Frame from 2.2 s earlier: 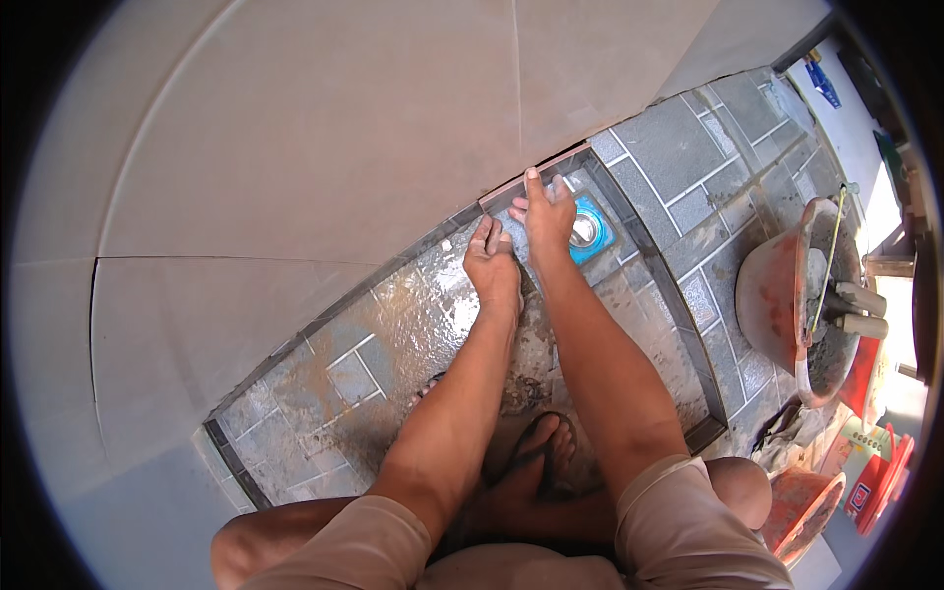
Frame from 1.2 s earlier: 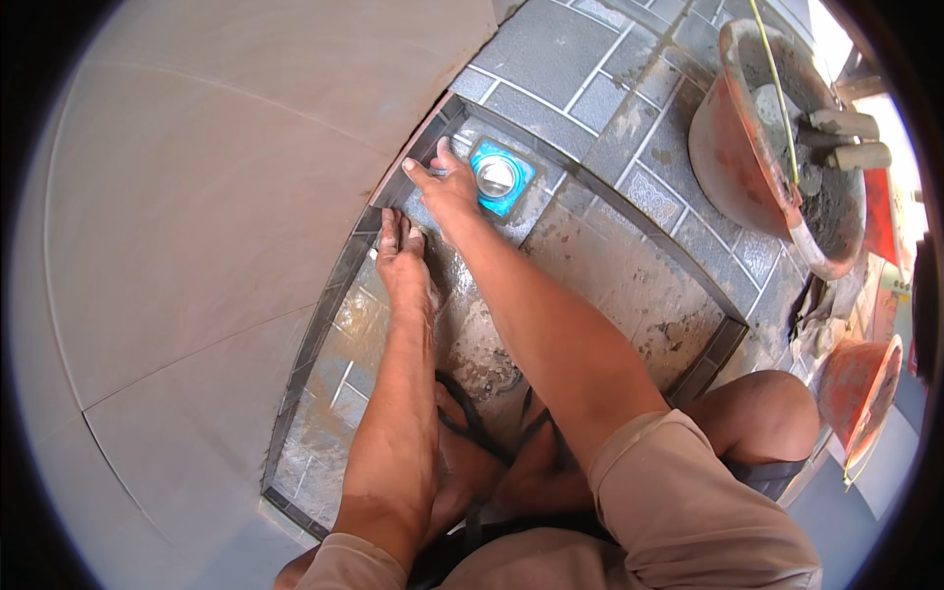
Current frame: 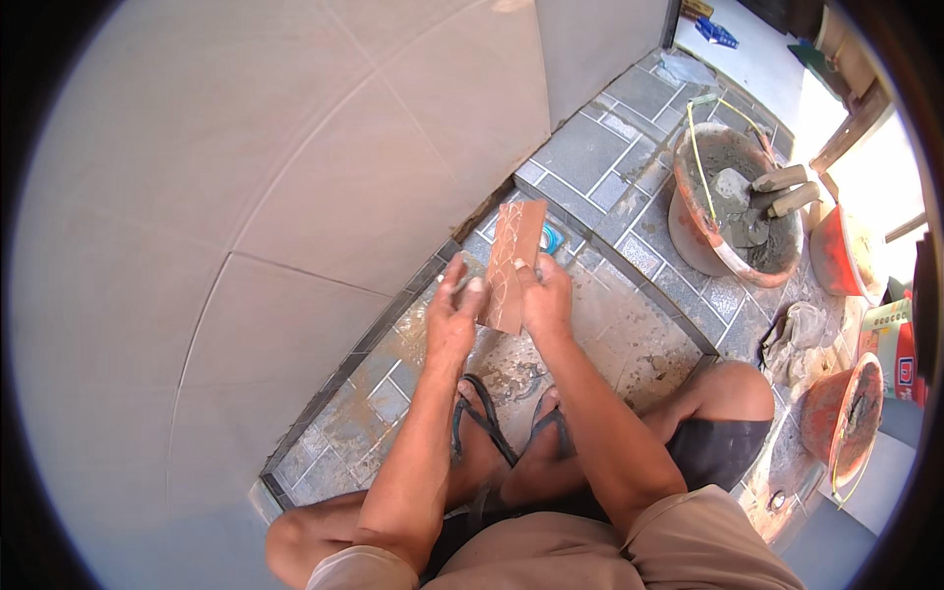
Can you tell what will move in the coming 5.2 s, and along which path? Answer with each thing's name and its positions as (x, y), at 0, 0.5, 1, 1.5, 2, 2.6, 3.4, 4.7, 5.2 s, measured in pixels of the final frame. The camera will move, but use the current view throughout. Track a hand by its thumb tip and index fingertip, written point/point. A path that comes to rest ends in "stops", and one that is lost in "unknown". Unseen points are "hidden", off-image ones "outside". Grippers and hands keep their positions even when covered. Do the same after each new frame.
gray brick-pattern tile piece: (512, 265) (439, 381) (464, 408) (490, 410) (496, 331) (609, 350) (712, 329) (724, 342) (724, 342)
black marker with white cap: hidden hidden (730, 561) (730, 561) (734, 554) (745, 520) (686, 569) (572, 400) (558, 381)
teal and pink tape measure: hidden (670, 566) (670, 566) (670, 566) (670, 566) (670, 566) (670, 566) (539, 397) (528, 430)
left hand: (472, 281)/(457, 264) (371, 353)/(443, 313) (421, 379)/(486, 351) (449, 374)/(524, 350) (473, 296)/(509, 292) (590, 354)/(603, 326) (703, 296)/(702, 291) outside/(293, 515) (525, 406)/(528, 393)
right hand: (516, 267)/(517, 261) (809, 416)/(814, 400) (673, 493)/(692, 484) (733, 479)/(757, 475) (735, 560)/(736, 562) (739, 529)/(744, 524) (685, 563)/(685, 567) (555, 384)/(543, 375) (539, 381)/(543, 383)

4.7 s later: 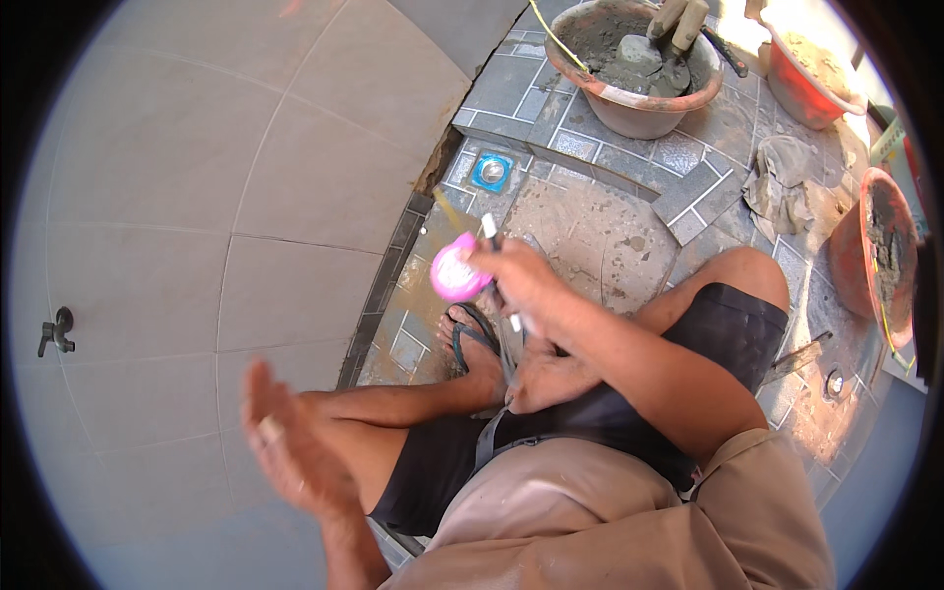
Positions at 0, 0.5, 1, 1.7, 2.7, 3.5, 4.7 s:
black marker with white cap: (501, 273) (511, 272) (516, 253) (495, 266) (491, 262) (489, 260) (558, 229)
teal and pink tape measure: (459, 271) (484, 320) (396, 315) (364, 210) (364, 207) (364, 204) (432, 260)
left hand: (265, 433)/(258, 380) (477, 298)/(486, 290) (407, 278)/(403, 292) (385, 202)/(378, 208) (387, 198)/(376, 204) (383, 194)/(374, 200) (459, 235)/(456, 249)
right hand: (461, 252)/(465, 256) (481, 270)/(498, 278) (496, 247)/(507, 255) (494, 262)/(498, 263) (492, 256)/(497, 256) (495, 254)/(497, 252) (539, 205)/(535, 221)

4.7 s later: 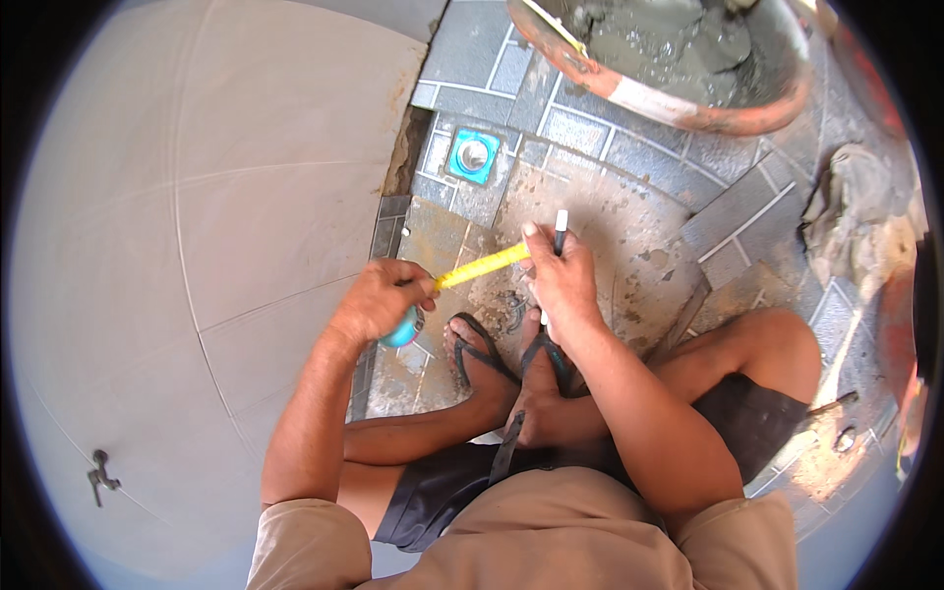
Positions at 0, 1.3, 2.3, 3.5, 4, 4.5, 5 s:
black marker with white cap: (556, 254) hidden hidden (821, 253) (818, 256) (807, 270) (800, 268)
teal and pink tape measure: (401, 324) (520, 336) (667, 323) (644, 317) stops
left hand: (430, 284)/(431, 294) (566, 263)/(549, 298) (704, 255)/(690, 286) (704, 287)/(701, 286) stops

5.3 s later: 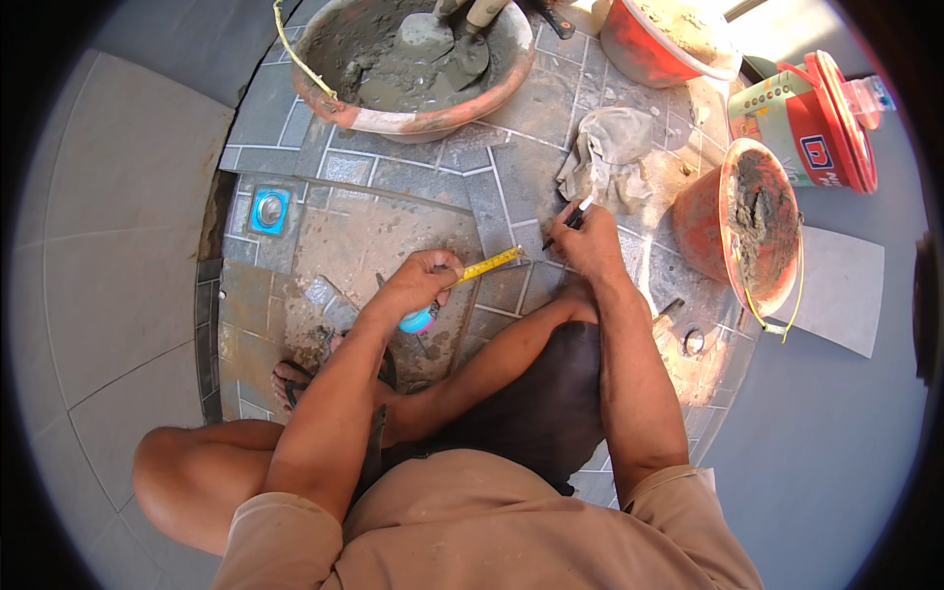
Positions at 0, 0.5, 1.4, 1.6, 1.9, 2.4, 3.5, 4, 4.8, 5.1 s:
black marker with white cap: (571, 221) (566, 227) (372, 247) (352, 274) (348, 281) (344, 295) (340, 299) (351, 274) (485, 204) (509, 195)
teal and pink tape measure: (417, 317) (394, 333) (135, 390) (113, 280) (133, 208) (142, 182) (181, 171) (180, 242) (328, 293) (345, 279)
left hand: (461, 273)/(460, 278) (431, 281)/(430, 293) (140, 329)/(139, 337) (123, 258)/(120, 263) (141, 195)/(143, 198) (151, 177)/(150, 180) (190, 163)/(190, 164) (209, 204)/(204, 208) (379, 237)/(364, 247) (404, 224)/(384, 239)
right hand: (556, 222)/(559, 227) (555, 224)/(556, 222) (351, 258)/(370, 262) (349, 288)/(363, 283) (345, 294)/(360, 291) (347, 306)/(356, 302) (341, 310)/(354, 306) (349, 283)/(360, 281) (450, 203)/(453, 208) (488, 186)/(489, 198)

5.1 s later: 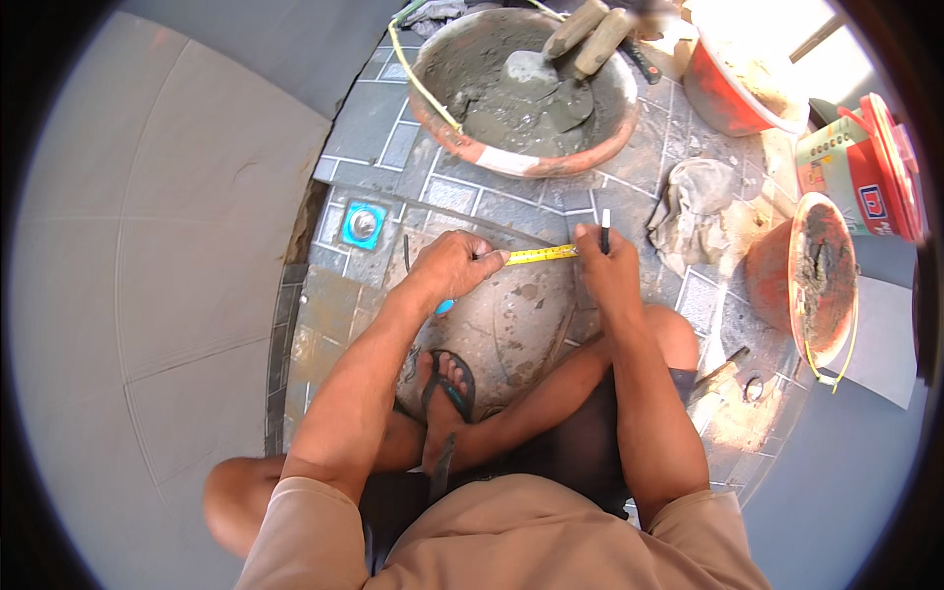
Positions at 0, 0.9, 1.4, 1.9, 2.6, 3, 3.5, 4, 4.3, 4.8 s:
gray brick-pattern tile piece: (586, 273) (586, 273) (586, 273) (586, 273) (586, 273) (586, 273) (586, 273) (589, 250) (574, 260) (422, 288)
black marker with white cap: (605, 239) (623, 216) (633, 210) (674, 199) (622, 185) (655, 183) (640, 196) (589, 235) (572, 237) (430, 272)
teal and pink tape measure: (444, 302) (501, 256) (513, 237) (512, 232) (489, 310) (499, 263) (510, 276) (489, 355) (521, 331) (525, 323)
left hand: (506, 256)/(484, 269) (554, 209)/(529, 210) (553, 208)/(530, 209) (550, 209)/(528, 207) (546, 245)/(532, 266) (553, 214)/(533, 220) (554, 221)/(538, 233) (462, 305)/(474, 322) (487, 294)/(495, 306) (429, 333)/(417, 314)
right hand: (588, 229)/(586, 239) (610, 234)/(623, 222) (622, 216)/(630, 215) (659, 176)/(646, 191) (612, 185)/(621, 184) (644, 172)/(647, 181) (628, 195)/(635, 198) (572, 258)/(614, 198) (557, 269)/(593, 201) (405, 305)/(457, 232)

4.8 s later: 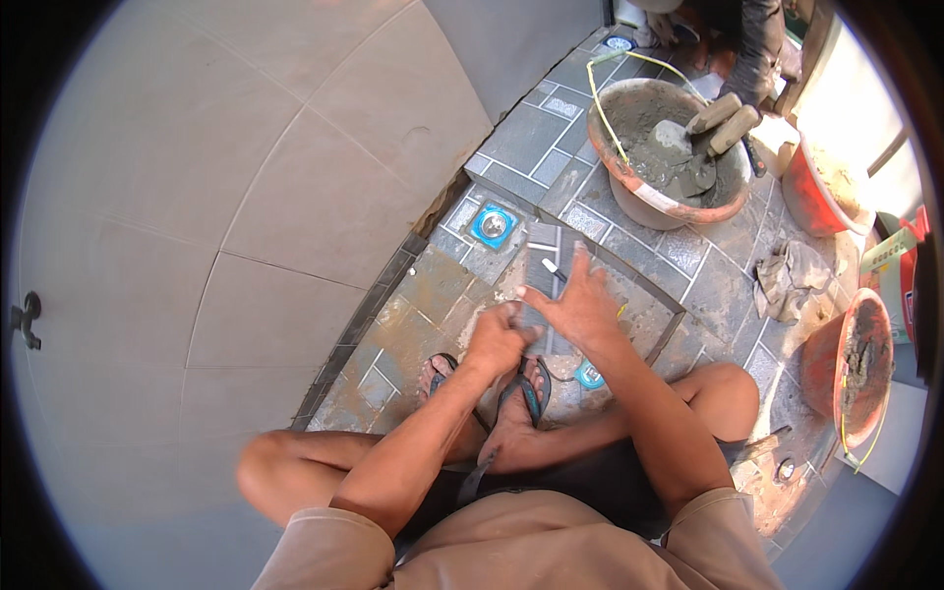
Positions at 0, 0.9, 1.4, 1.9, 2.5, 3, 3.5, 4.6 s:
gray brick-pattern tile piece: (552, 283) (449, 202) stops
black marker with white cap: (559, 274) (550, 284) (548, 289) (545, 287) (546, 286) (547, 286) (548, 285) (569, 295)
left hand: (538, 329)/(528, 312) (425, 227)/(421, 215) (423, 225)/(417, 217) (423, 217)/(414, 211) (408, 234)/(393, 236) (408, 234)/(394, 235) (405, 237)/(392, 235) (420, 243)/(416, 242)
right hand: (531, 294)/(589, 250) (553, 298)/(565, 290) (551, 303)/(562, 298) (549, 303)/(559, 296) (551, 301)/(558, 298) (550, 301)/(560, 295) (555, 300)/(560, 297) (560, 308)/(571, 300)

